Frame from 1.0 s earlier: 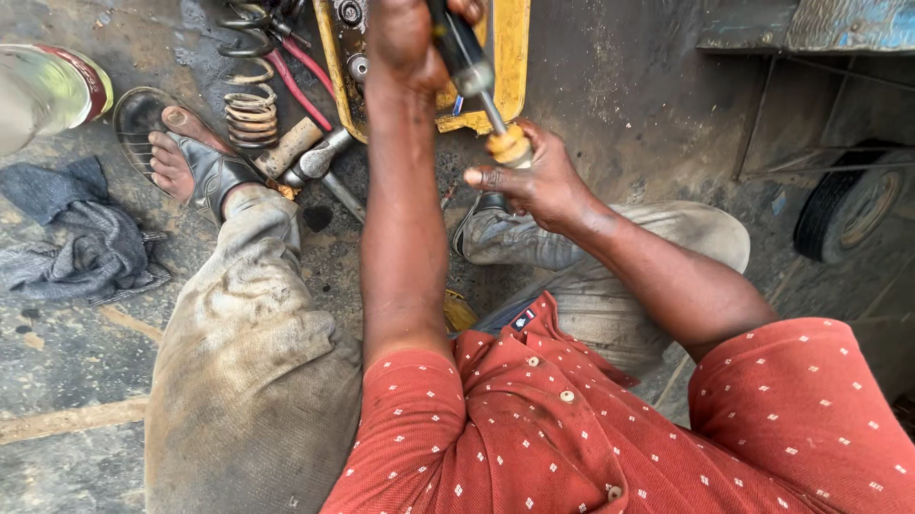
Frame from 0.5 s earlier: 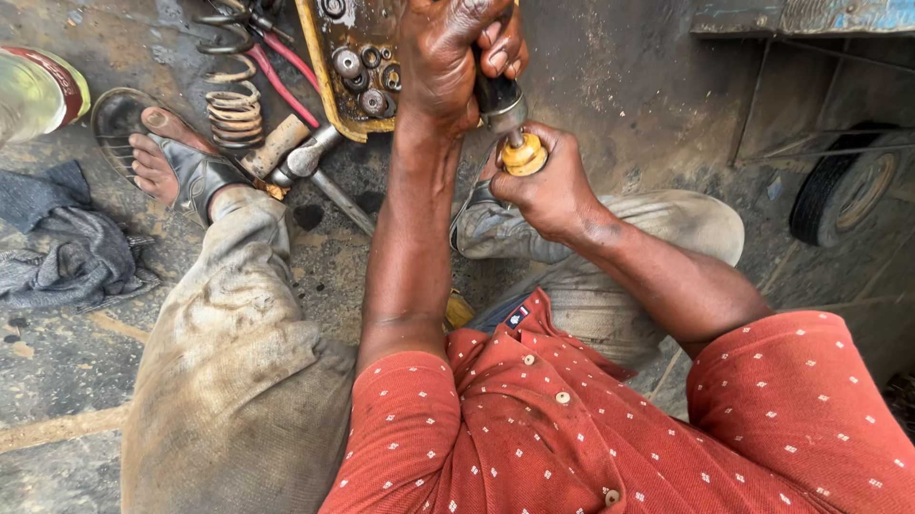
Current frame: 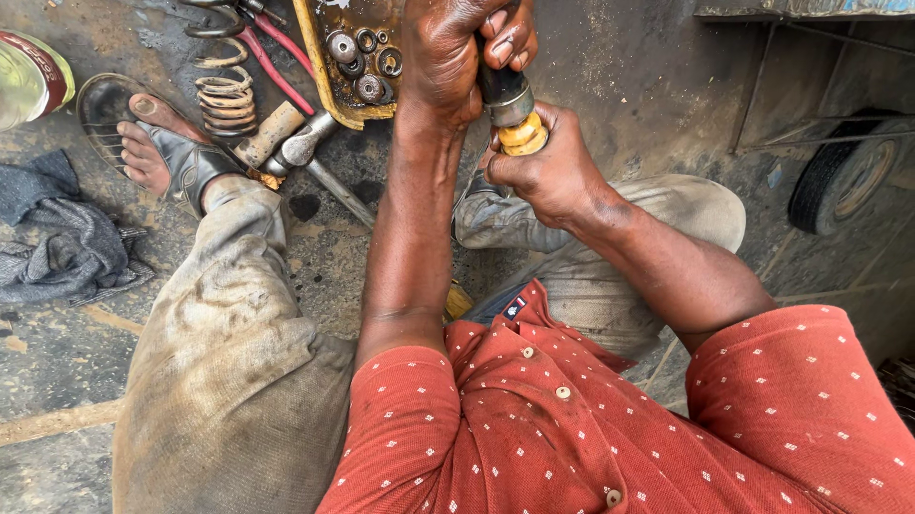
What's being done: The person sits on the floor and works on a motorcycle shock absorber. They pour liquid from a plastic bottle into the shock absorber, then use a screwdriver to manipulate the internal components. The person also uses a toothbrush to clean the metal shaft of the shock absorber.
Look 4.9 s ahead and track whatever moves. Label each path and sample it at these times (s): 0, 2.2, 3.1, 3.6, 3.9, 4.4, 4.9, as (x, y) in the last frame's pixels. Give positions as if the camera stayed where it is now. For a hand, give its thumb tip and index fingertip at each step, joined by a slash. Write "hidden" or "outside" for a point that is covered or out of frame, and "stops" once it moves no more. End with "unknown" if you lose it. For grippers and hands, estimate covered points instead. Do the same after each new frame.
black shock absorber with yellow bump stop: (503, 86) (476, 61) (525, 85) (519, 89) (539, 69) (484, 38) (493, 38)
right hand: (489, 164)/(495, 139) (488, 185)/(503, 143) (506, 191)/(495, 134) (498, 153)/(506, 88) (501, 115)/(519, 77) (499, 109)/(510, 51) (536, 71)/(501, 87)

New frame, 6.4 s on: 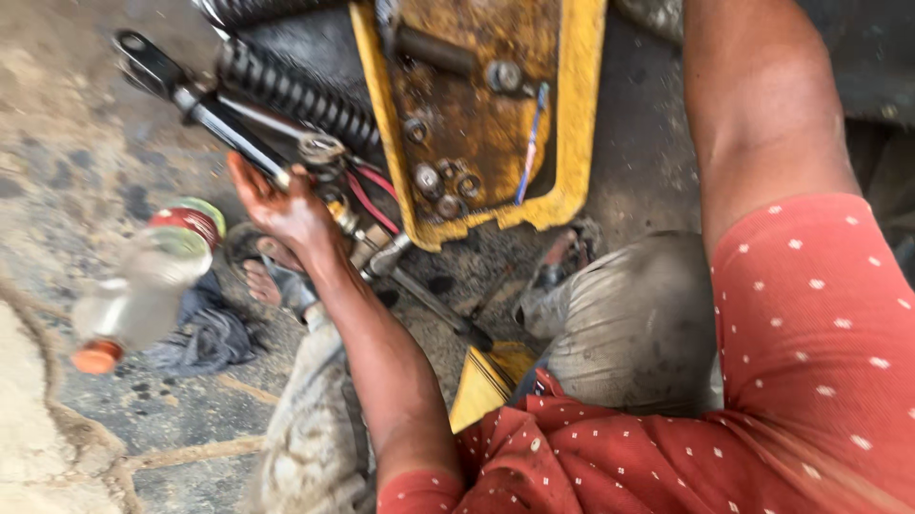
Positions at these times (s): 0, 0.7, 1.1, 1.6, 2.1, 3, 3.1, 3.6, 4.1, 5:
black shock absorber with yellow bump stop: (246, 138) (322, 408) stops
dusty shock absorber body: hidden hidden hidden hidden hidden (482, 317) (501, 342) (468, 322) (427, 316) (431, 313)
dusty coil spring: hidden hidden hidden hidden hidden (601, 351) (603, 362) (508, 306) (435, 293) (438, 291)
left hand: (302, 168)/(232, 149) (366, 154)/(304, 128) (370, 156)/(300, 138) (378, 157)/(314, 134) (397, 153)/(356, 103) (380, 246)/(404, 245) (393, 265)/(425, 258) (394, 264)/(426, 261) (378, 263)/(413, 263) (422, 298)/(403, 249)
right hand: (464, 153)/(466, 78) (386, 169)/(316, 139) (340, 175)/(308, 137) (342, 182)/(301, 146) (441, 154)/(438, 106) (671, 403)/(652, 411) (677, 442)/(660, 432) (582, 430)/(570, 394) (457, 379)/(477, 352) (459, 361)/(473, 326)

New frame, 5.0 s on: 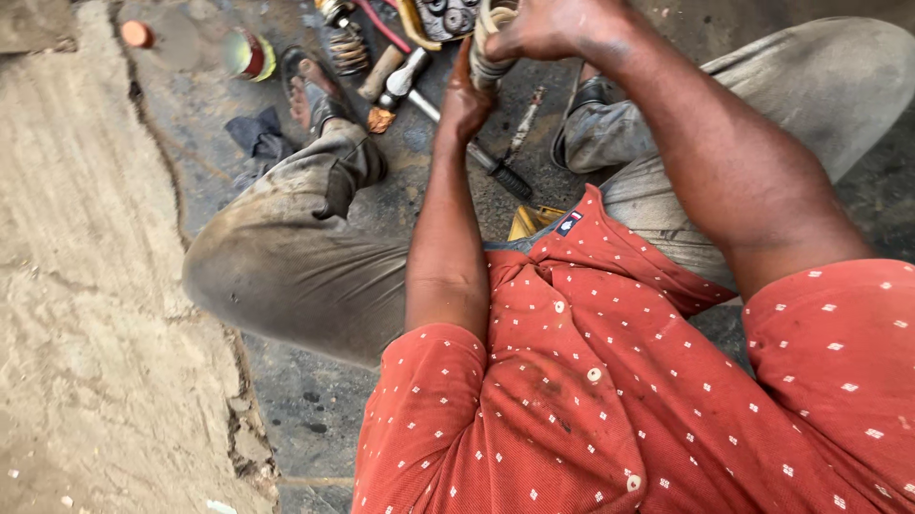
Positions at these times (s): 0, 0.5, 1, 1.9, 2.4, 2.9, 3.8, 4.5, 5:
dusty shock absorber body: (486, 71) (491, 66) (502, 34) (501, 42) (494, 39) (504, 38) (500, 42) (510, 34) (509, 43)
dusty bump stop with beige cap: hidden (493, 60) (503, 30) hidden hidden (513, 31) (504, 21) hidden hidden
left hand: (492, 95)/(468, 38) (526, 91)/(483, 31) (523, 37)/(498, 3) (533, 42)/(518, 1) (517, 56)/(504, 0) (530, 51)/(518, 8) (522, 62)/outside (515, 68)/(509, 1) (517, 74)/(508, 14)
right hand: (491, 55)/(512, 30) (510, 104)/(490, 52) (489, 8)/outside (525, 54)/(508, 42) (525, 28)/(502, 27) (531, 26)/(507, 12) (505, 50)/outside (553, 3)/outside outside

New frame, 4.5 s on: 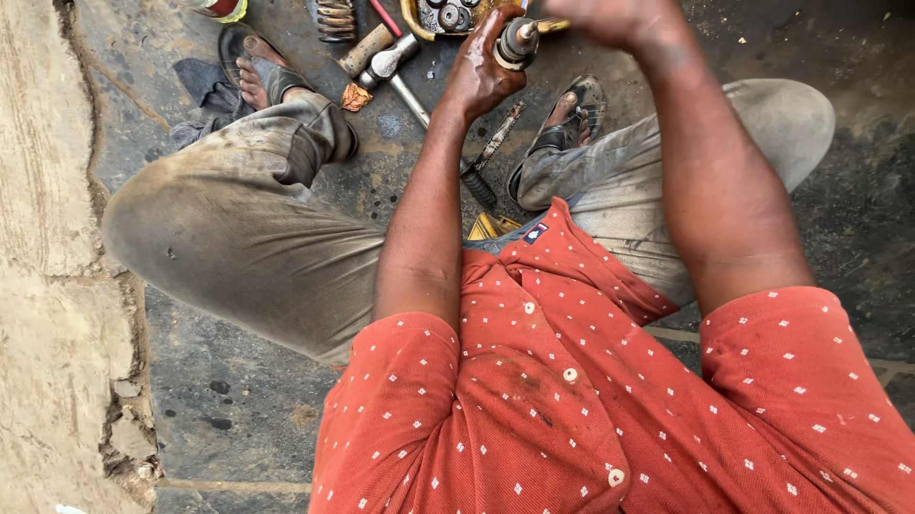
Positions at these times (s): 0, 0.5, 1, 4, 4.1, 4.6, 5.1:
left hand: (513, 77)/(520, 13) (514, 82)/(518, 24) (531, 90)/(522, 19) (541, 61)/(527, 21) stops
right hand: (559, 25)/(555, 19) outside/(547, 3) unknown

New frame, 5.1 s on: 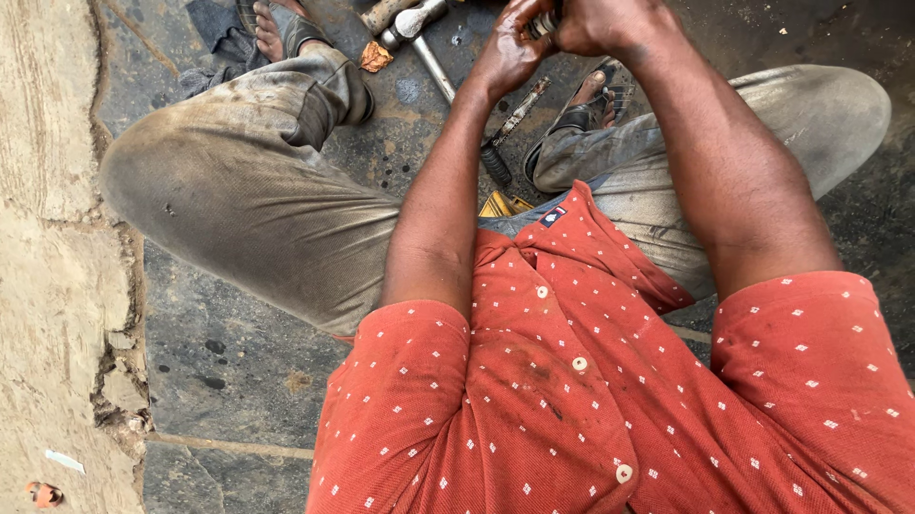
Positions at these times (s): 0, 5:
right hand: (546, 47)/(556, 15) (579, 12)/(574, 16)

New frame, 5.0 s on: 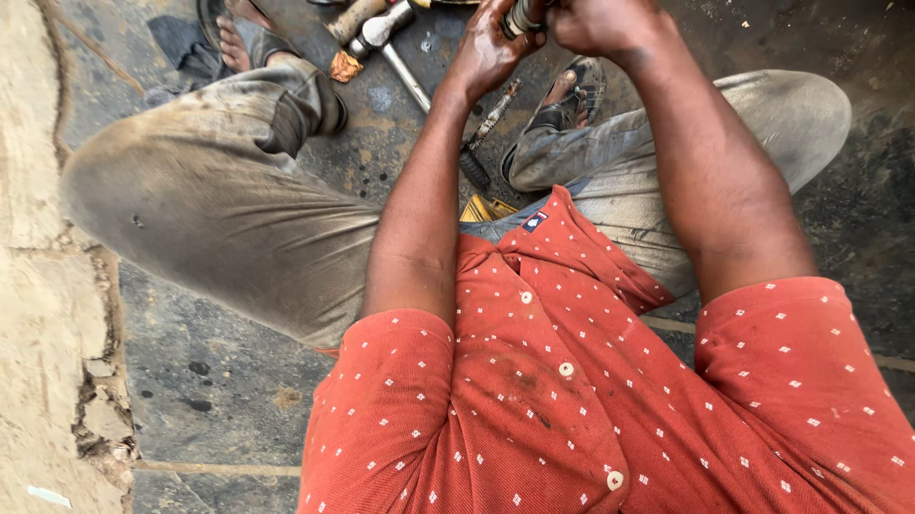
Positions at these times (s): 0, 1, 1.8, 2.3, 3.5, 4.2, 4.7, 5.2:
dusty shock absorber body: (522, 17) (522, 18) (523, 7) (529, 18) (528, 14) (533, 32) stops
left hand: (542, 37)/outside (543, 44)/outside (542, 33)/outside (544, 41)/outside (545, 36)/outside (546, 61)/(548, 6) (551, 56)/(546, 0) (551, 54)/outside
right hand: (548, 10)/(544, 15) (539, 18)/outside outside outside/(576, 11) outside (550, 33)/(548, 1) (564, 26)/(579, 20) (538, 9)/(563, 2)

